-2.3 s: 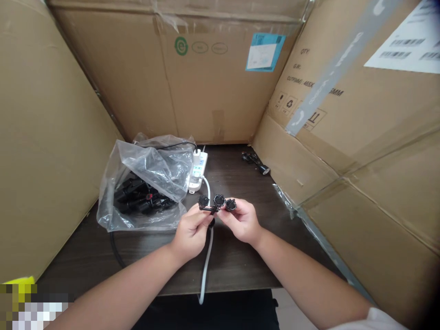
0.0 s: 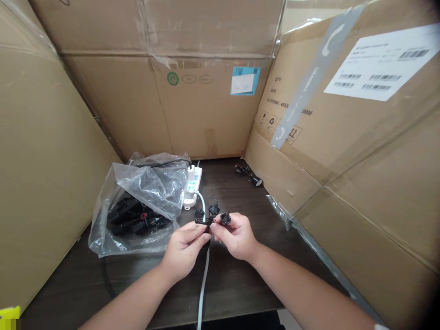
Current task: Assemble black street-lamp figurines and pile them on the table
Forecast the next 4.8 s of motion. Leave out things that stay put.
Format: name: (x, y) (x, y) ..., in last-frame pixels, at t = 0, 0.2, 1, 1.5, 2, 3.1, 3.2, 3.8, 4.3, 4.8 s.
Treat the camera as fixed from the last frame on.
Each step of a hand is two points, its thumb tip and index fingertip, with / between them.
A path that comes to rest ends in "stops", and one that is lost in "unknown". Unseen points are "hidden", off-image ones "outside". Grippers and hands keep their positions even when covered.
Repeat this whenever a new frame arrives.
black three-lantern street-lamp figurine: (211, 219) (210, 218) (134, 211) hidden hidden hidden hidden hidden hidden hidden
black three-lantern street-lamp figurine: (249, 174) (249, 174) (249, 175) (244, 170) (211, 192) (209, 222) (209, 223) (197, 215) (102, 213) (115, 216)
left hand: (211, 234)/(219, 235) (206, 232)/(214, 231) (125, 216)/(129, 216) (133, 220)/(138, 212) (197, 211)/(200, 204) (212, 229)/(218, 229) (213, 229)/(218, 228) (204, 219)/(210, 219) (120, 217)/(124, 215) (111, 224)/(117, 224)
right hand: (211, 225)/(214, 232) (211, 233)/(211, 224) (250, 185)/(252, 178) (244, 181)/(245, 175) (219, 212)/(220, 206) (222, 220)/(218, 226) (222, 220)/(219, 227) (226, 219)/(222, 205) (227, 211)/(224, 200) (224, 211)/(222, 201)

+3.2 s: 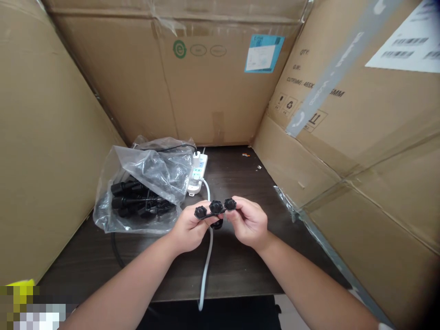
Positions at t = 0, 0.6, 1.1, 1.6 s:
black three-lantern street-lamp figurine: (216, 212) (204, 204) (95, 199) (113, 202)
left hand: (218, 218)/(224, 217) (209, 207)/(215, 207) (124, 201)/(128, 199) (116, 207)/(122, 207)
right hand: (228, 209)/(225, 216) (232, 208)/(229, 194) (234, 200)/(231, 189) (231, 200)/(228, 190)

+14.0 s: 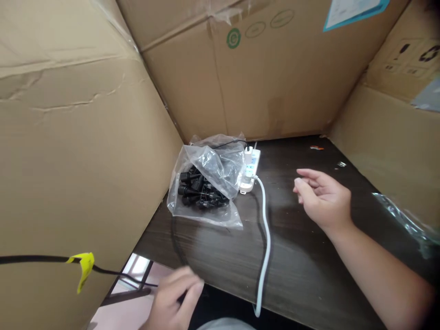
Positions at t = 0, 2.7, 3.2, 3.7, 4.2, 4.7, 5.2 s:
black three-lantern street-lamp figurine: hidden hidden hidden hidden hidden (194, 199) (269, 201)
left hand: (201, 268)/(208, 273) (227, 235)/(216, 253) unknown
right hand: (297, 181)/(296, 173) (345, 163)/(295, 178) (340, 162)/(300, 181) (338, 162)/(299, 182) (344, 160)/(304, 181) (343, 159)/(304, 179) (281, 209)/(278, 215)

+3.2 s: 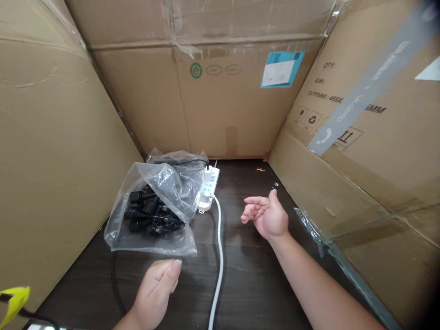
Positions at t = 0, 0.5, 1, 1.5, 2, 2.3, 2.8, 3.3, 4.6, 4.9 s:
black three-lantern street-lamp figurine: hidden hidden hidden (141, 228) (221, 225) (222, 228) (219, 231) stops
right hand: (273, 186)/(247, 202) (271, 187)/(246, 203) (274, 185)/(250, 202) (274, 185)/(250, 201) (230, 233)/(229, 238) (221, 230)/(231, 242) (220, 234)/(226, 243) (218, 237)/(222, 243) (223, 239)/(224, 253) (223, 238)/(228, 253)

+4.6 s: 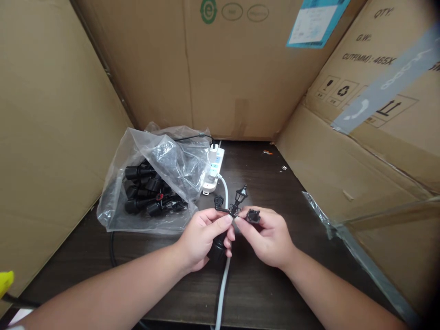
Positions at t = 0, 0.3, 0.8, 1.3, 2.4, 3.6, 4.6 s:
left hand: (233, 217)/(234, 223) (235, 218)/(231, 238) (230, 214)/(229, 234) (229, 213)/(229, 232) (238, 222)/(229, 243) (229, 210)/(231, 231) (225, 207)/(231, 218)
right hand: (237, 220)/(238, 235) (237, 219)/(242, 235) (237, 221)/(239, 235) (237, 214)/(236, 218) (247, 199)/(242, 197) (239, 211)/(242, 230) (244, 215)/(252, 230)

